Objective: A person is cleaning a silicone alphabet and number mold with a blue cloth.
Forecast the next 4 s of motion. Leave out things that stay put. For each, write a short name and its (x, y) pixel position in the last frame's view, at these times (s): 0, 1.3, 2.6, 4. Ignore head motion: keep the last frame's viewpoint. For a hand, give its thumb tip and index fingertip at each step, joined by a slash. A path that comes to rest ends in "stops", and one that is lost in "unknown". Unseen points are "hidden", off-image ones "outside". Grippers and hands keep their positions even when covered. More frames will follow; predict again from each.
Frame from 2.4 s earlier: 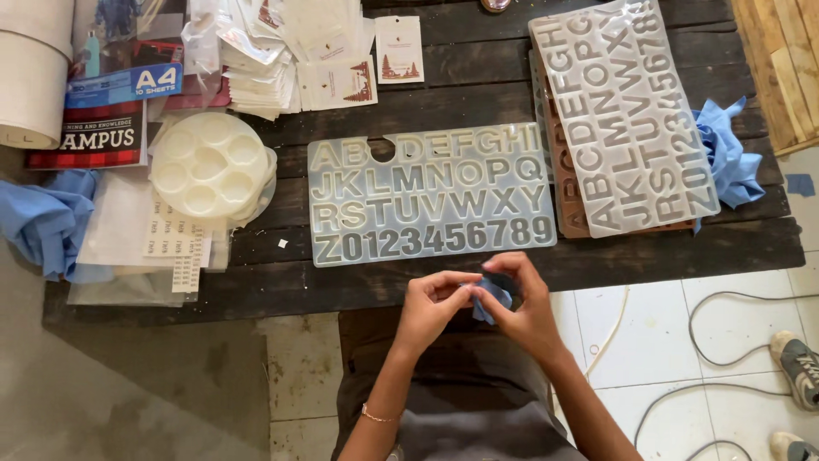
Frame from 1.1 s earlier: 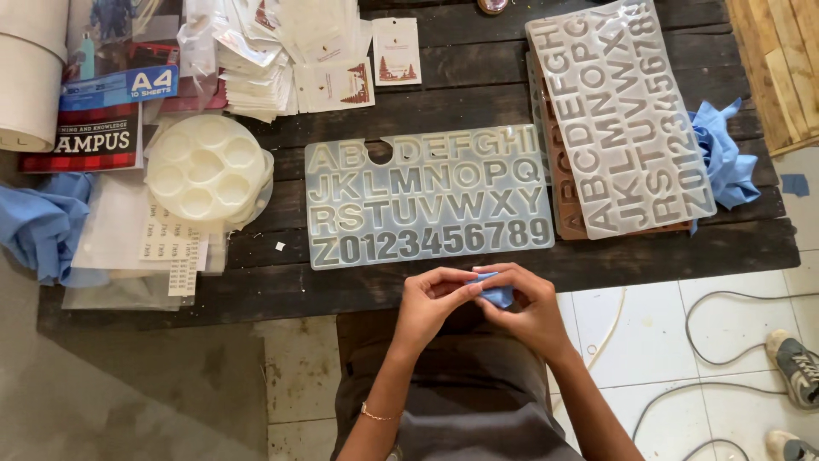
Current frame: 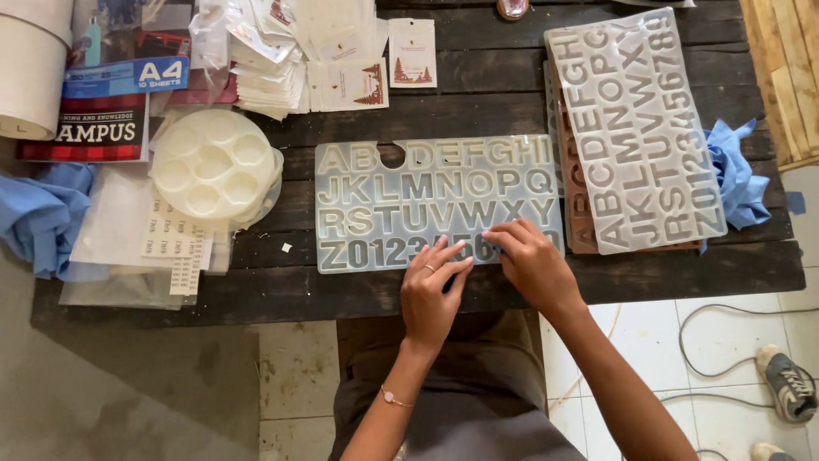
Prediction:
small blue cloth: (496, 248) (501, 249) (490, 232) (470, 243)
left hand: (471, 265)/(472, 259) (473, 264)/(472, 259) (471, 266)/(473, 261) (450, 261)/(447, 256)
right hand: (502, 247)/(486, 237) (509, 254)/(500, 256) (481, 229)/(505, 234) (482, 249)/(473, 244)

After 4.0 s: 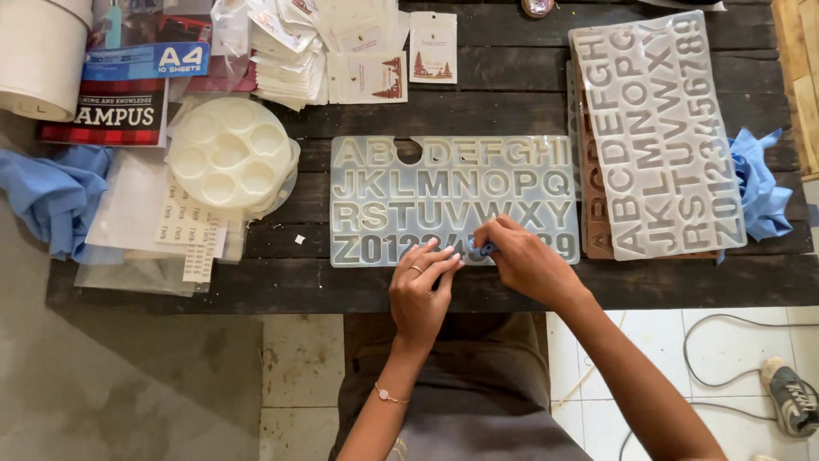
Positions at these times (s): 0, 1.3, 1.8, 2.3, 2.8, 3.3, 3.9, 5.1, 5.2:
small blue cloth: (484, 246) (478, 255) (485, 245) (460, 250) (470, 232) (453, 236) (464, 260) (483, 231) (486, 231)
left hand: (463, 263)/(460, 258) (463, 265)/(461, 259) (453, 291)/(460, 274) (449, 286)/(456, 270) (446, 286)/(455, 269) (444, 286)/(451, 269) (443, 284)/(450, 270) (432, 283)/(439, 274) (389, 280)/(415, 286)
right hand: (495, 253)/(486, 247) (476, 257)/(490, 266) (474, 250)/(483, 213) (465, 259)/(456, 236) (467, 248)/(460, 222) (455, 254)/(450, 224) (476, 262)/(461, 256) (476, 244)/(467, 217) (482, 241)/(472, 213)

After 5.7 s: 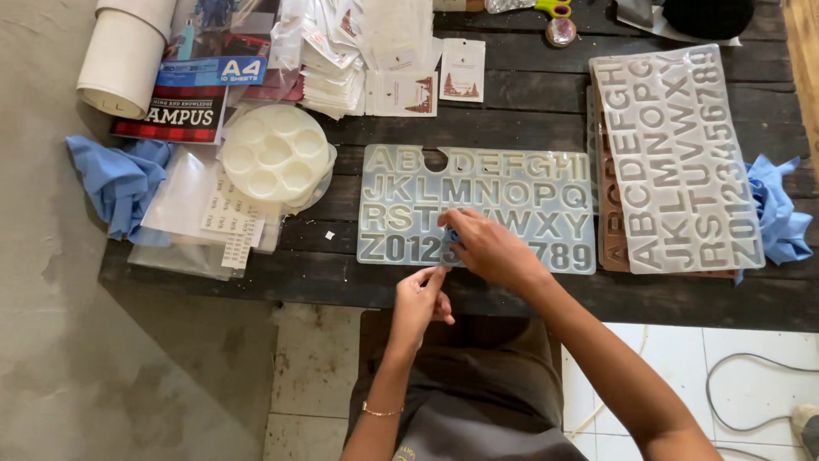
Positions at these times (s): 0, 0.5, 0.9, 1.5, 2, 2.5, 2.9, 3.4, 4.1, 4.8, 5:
small blue cloth: (452, 236) (458, 242) (462, 252) (463, 256) (462, 262) (460, 267) (462, 260) (465, 232) (443, 250) (434, 253) (437, 258)
left hand: (445, 268)/(449, 269) (441, 270)/(450, 269) (440, 269)/(451, 274) (440, 269)/(453, 274) (440, 274)/(452, 282) (441, 271)/(453, 279) (441, 272)/(454, 281) (429, 273)/(424, 264) (428, 266)/(424, 262) (422, 266)/(417, 265) (421, 266)/(416, 265)
right hand: (455, 249)/(449, 228) (462, 258)/(457, 232) (461, 260)/(463, 237) (462, 266)/(459, 248) (464, 280)/(446, 268) (456, 275)/(459, 257) (454, 263)/(464, 246) (452, 237)/(449, 225) (445, 264)/(442, 243) (427, 268)/(433, 249) (433, 270)/(437, 252)

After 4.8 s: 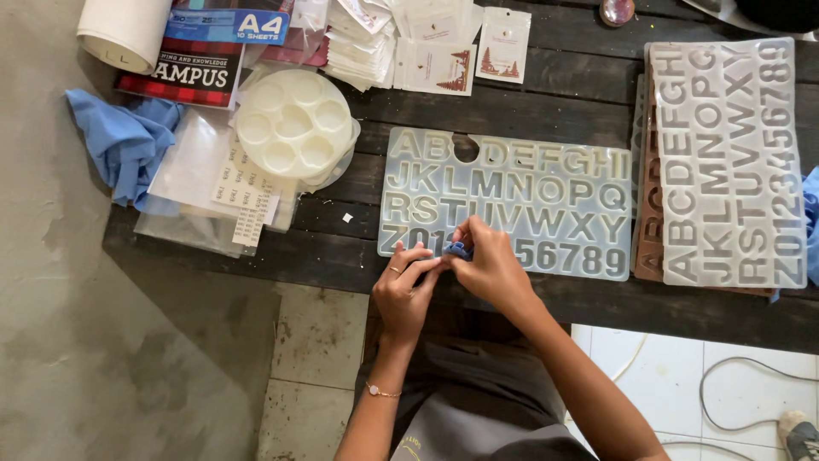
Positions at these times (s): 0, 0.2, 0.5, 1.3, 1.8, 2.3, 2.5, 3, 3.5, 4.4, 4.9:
small blue cloth: (458, 250) (461, 256) (473, 254) (455, 251) (444, 249) (425, 230) (406, 236) (436, 251) (424, 222) (423, 220) (393, 228)
left hand: (445, 263)/(441, 262) (445, 263)/(440, 262) (447, 265)/(439, 263) (438, 267)/(431, 263) (435, 263)/(431, 263) (414, 263)/(386, 238) (418, 266)/(387, 234) (418, 264)/(387, 235) (419, 263)/(386, 234) (393, 256)/(383, 233) (378, 235)/(374, 238)
right hand: (450, 264)/(458, 245) (456, 267)/(462, 249) (469, 268)/(475, 248) (452, 242)/(439, 236) (437, 265)/(442, 240) (418, 239)/(424, 218) (412, 248)/(408, 230) (435, 264)/(435, 240) (427, 236)/(428, 220) (411, 233)/(405, 203) (391, 238)/(386, 223)

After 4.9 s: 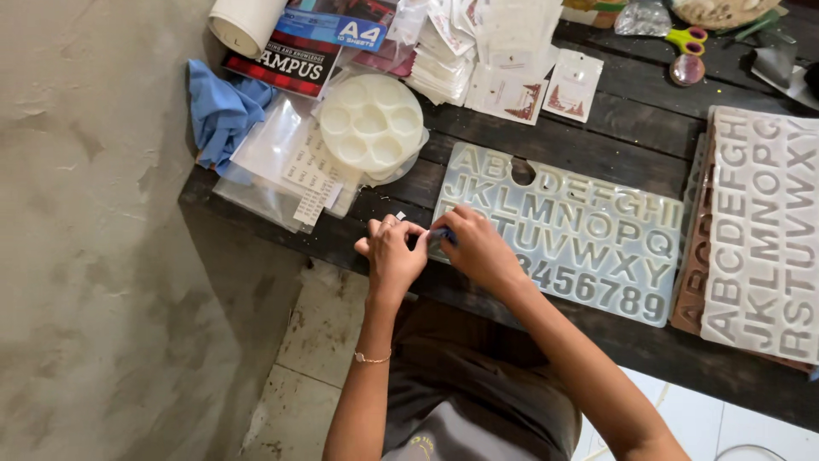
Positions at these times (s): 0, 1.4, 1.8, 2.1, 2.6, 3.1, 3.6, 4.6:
small blue cloth: (444, 234) (490, 255) (497, 256) (499, 257) (498, 250) (505, 247) (481, 260) (506, 256)
left hand: (428, 238)/(423, 240) (432, 248)/(427, 246) (437, 240)/(436, 239) (443, 236)/(446, 242) (448, 239)/(450, 240) (450, 235)/(451, 240) (443, 241)/(444, 243) (437, 253)/(429, 248)
right hand: (441, 243)/(439, 228) (478, 255)/(480, 251) (487, 255)/(489, 252) (490, 252)/(492, 250) (491, 246)/(494, 240) (490, 242)/(494, 235) (472, 257)/(472, 253) (494, 253)/(494, 250)

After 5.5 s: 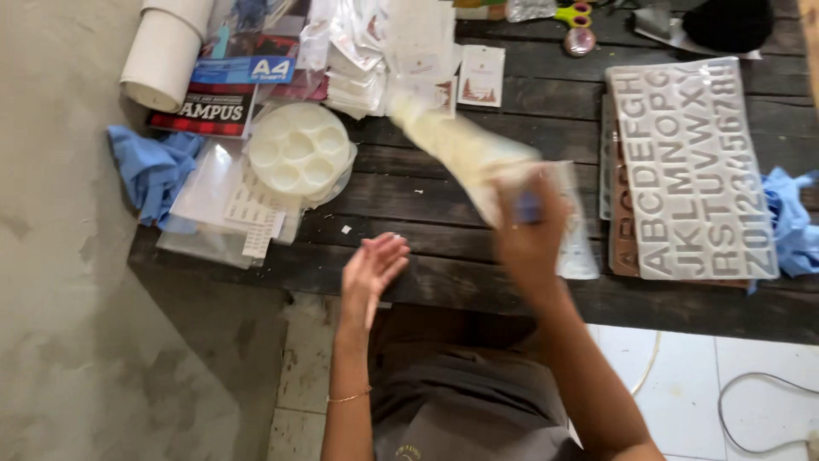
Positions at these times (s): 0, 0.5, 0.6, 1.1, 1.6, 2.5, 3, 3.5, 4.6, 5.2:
small blue cloth: (526, 205) (627, 261) (630, 260) (631, 242) (620, 301) (582, 292) (583, 268) (563, 255) (577, 279) (547, 279)
translucent silicone alphabet mold with a hole: (502, 173) (572, 219) (604, 185) (490, 187) (466, 230) stops
left hand: (367, 242)/(390, 233) (434, 229)/(463, 247) (453, 240)/(488, 266) (408, 233)/(375, 212) (387, 234)/(356, 217) (550, 288)/(555, 262) (550, 312)/(545, 308) (527, 290)/(522, 269) (541, 288)/(533, 294) (538, 289)/(536, 267)
right hand: (493, 180)/(514, 193) (665, 226)/(655, 194) (671, 225)/(657, 182) (624, 227)/(631, 202) (602, 295)/(607, 290) (570, 290)/(579, 283) (570, 268)/(578, 259) (554, 264)/(549, 255) (565, 277)/(567, 268) (563, 283)/(542, 280)

